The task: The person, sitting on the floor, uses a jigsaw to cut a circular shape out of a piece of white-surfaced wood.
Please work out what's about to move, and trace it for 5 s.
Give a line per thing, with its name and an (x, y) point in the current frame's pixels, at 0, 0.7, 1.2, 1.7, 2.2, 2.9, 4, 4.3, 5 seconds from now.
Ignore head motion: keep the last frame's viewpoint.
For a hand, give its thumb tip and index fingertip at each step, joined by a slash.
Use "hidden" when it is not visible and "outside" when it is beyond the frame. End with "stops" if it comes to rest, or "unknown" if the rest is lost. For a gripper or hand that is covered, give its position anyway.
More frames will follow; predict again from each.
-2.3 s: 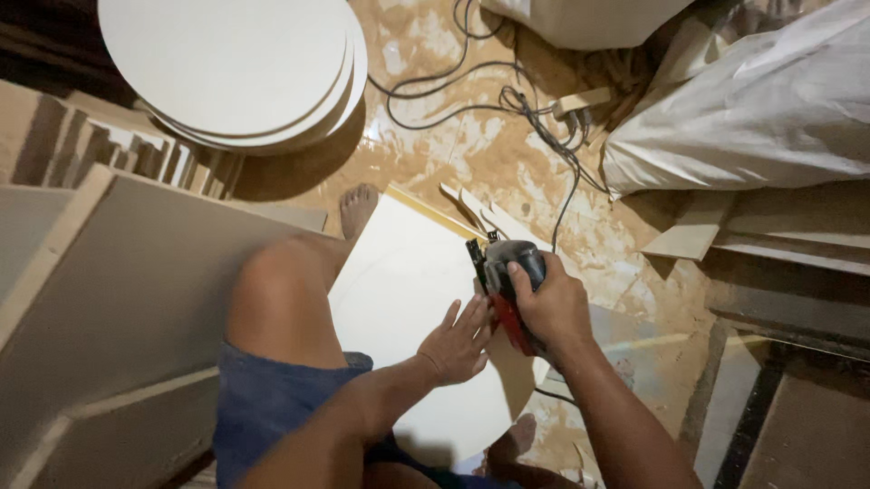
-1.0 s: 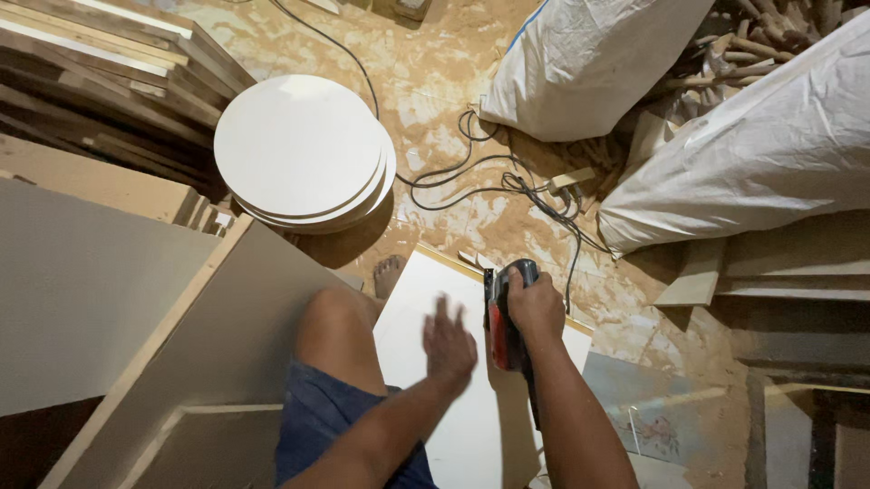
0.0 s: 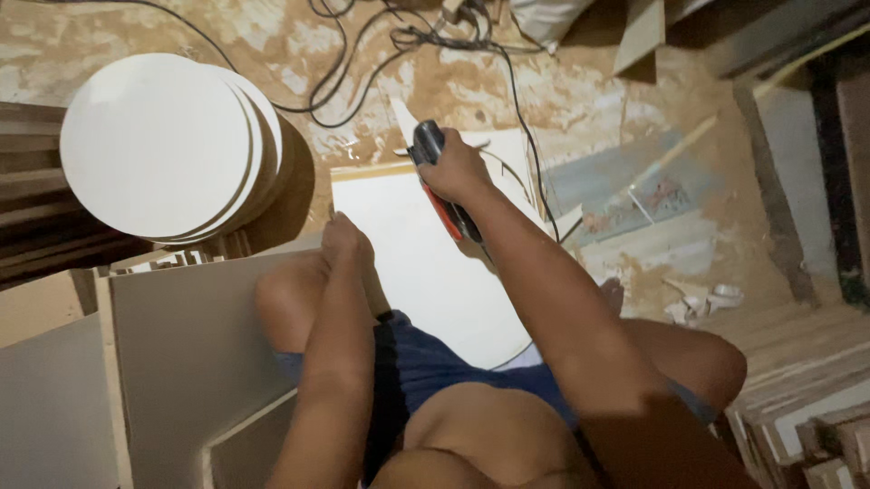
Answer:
black and red jigsaw: (435, 170) (639, 250) (613, 282) (587, 328) (577, 311) (569, 322) (563, 314) (561, 309) (555, 295)
white wooden board: (428, 258) (485, 232) (427, 223) (415, 286) (434, 243) (437, 267) stops
left hand: (355, 233)/(339, 223) (433, 118)/(420, 146) (504, 150)/(480, 159) (475, 216)/(460, 201) (490, 253)/(457, 218) (497, 256)/(467, 219) stops
right hand: (422, 168)/(443, 138) (642, 261)/(668, 221) (620, 307)/(641, 265) (587, 345)/(621, 307) (586, 325)/(611, 293) (578, 322)/(604, 303) (576, 318)/(606, 301) (575, 314)/(603, 296) (568, 302)/(593, 283)

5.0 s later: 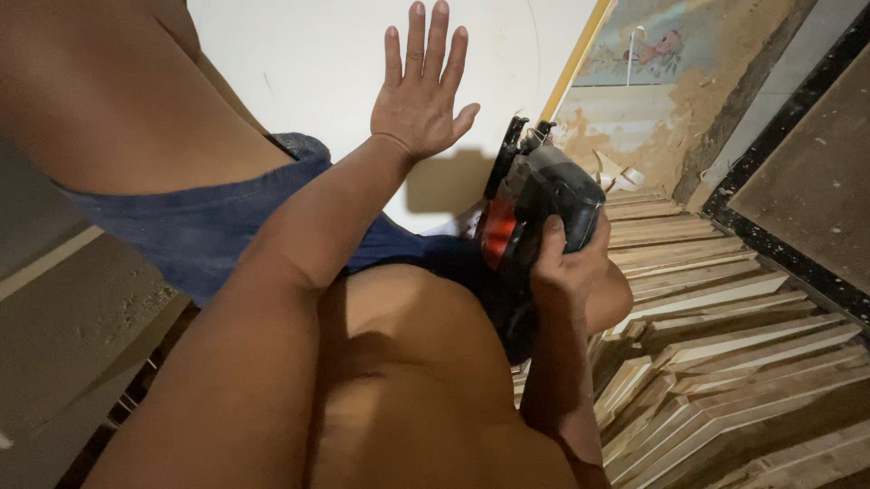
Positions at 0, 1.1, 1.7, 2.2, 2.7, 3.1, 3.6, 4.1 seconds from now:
black and red jigsaw: (542, 201) (559, 179) (566, 168) (572, 157) (575, 149) (578, 135) (579, 121) (584, 106)
right hand: (557, 221)/(591, 203) (573, 204)/(611, 187) (581, 190)/(620, 166) (588, 179)/(623, 154) (594, 170)/(634, 139) (599, 157)/(638, 125) (602, 141)/(638, 107) (606, 125)/(644, 88)

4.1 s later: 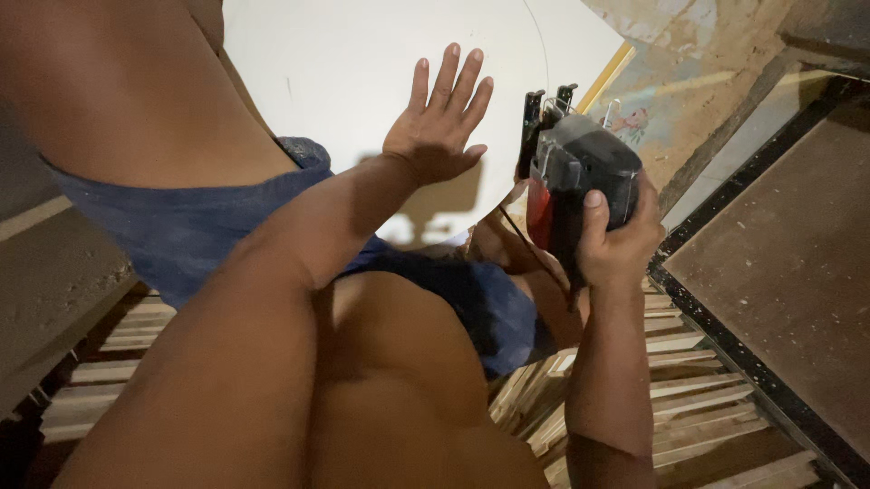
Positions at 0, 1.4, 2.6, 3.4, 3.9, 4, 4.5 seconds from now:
black and red jigsaw: (580, 174) (589, 134) (595, 103) (593, 80) (592, 66) (589, 64) (586, 50)
right hand: (598, 195)/(632, 169) (614, 160)/(651, 124) (619, 126)/(656, 81) (621, 106)/(654, 50) (622, 94)/(657, 33) (619, 92)/(653, 30) (613, 83)/(645, 14)

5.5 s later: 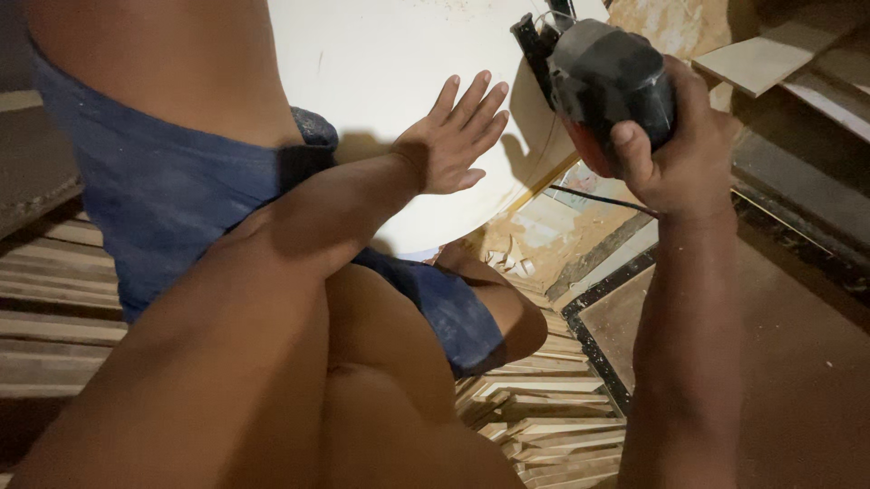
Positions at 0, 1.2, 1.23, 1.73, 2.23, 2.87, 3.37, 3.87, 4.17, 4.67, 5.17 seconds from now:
black and red jigsaw: (605, 88) (579, 73) (582, 70) (585, 47) (581, 39) (618, 256) (554, 325) (508, 295) (495, 282) (501, 278) (505, 273)
white wooden board: (419, 84) (415, 68) (413, 70) (426, 94) (413, 97) (442, 97) (437, 108) (430, 121) (415, 121) (410, 129) (410, 128)
left hand: (481, 176)/(506, 113) (474, 174)/(478, 130) (471, 172)/(474, 130) (455, 166)/(476, 100) (435, 122)/(437, 59) outside unknown
right hand: (622, 125)/(656, 63) (587, 75)/(635, 41) (586, 74)/(632, 40) (576, 56)/(607, 36) (578, 20)/(621, 7) (624, 270)/(672, 262) (545, 352)/(583, 338) (502, 315)/(538, 304) (491, 300)/(530, 289) (501, 302)/(536, 291) (502, 299)/(536, 291)

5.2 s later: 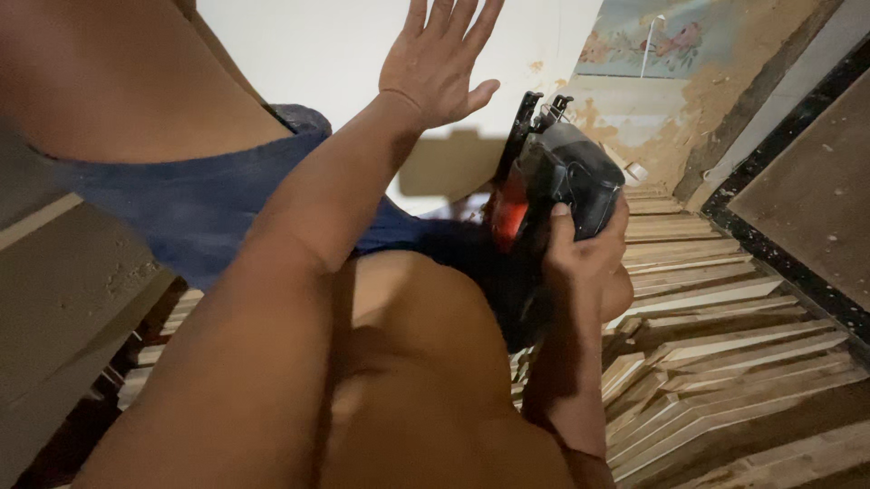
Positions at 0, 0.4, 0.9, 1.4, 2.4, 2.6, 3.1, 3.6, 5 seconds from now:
black and red jigsaw: (561, 181) (563, 176) (566, 169) (574, 160) (588, 132) (589, 127) (596, 112) (600, 96) (608, 45)
white wooden board: (394, 61) (392, 59) (392, 55) (394, 52) (397, 45) (396, 44) (391, 44) (394, 40) (390, 35)
right hand: (565, 210)/(610, 188) (566, 205)/(611, 180) (571, 197)/(616, 175) (577, 187)/(627, 173) (595, 161)/(650, 135) (599, 155)/(652, 126) (608, 139)/(669, 106) (615, 122)/(670, 84) (626, 71)/(678, 18)

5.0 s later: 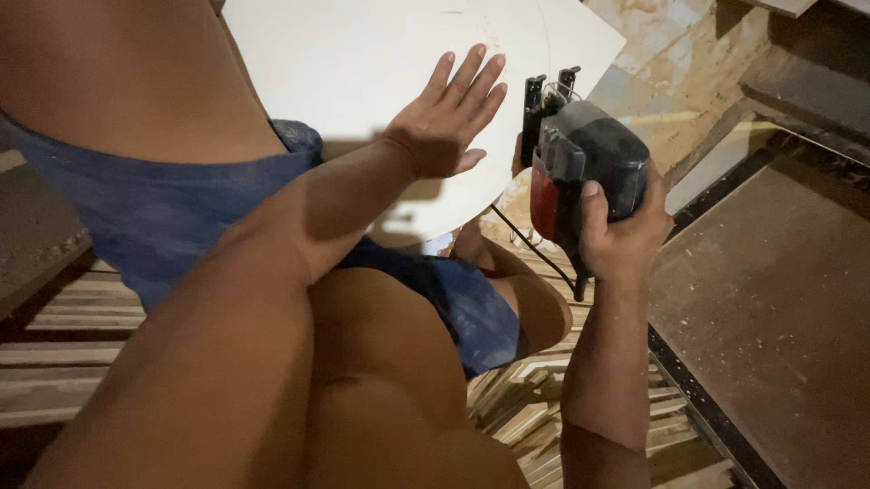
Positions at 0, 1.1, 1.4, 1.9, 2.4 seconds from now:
black and red jigsaw: (585, 160) (595, 130) (596, 122) (598, 107) (600, 93)
right hand: (596, 185)/(636, 156) (607, 156)/(650, 121) (607, 148)/(650, 111) (610, 133)/(649, 93) (612, 122)/(655, 78)

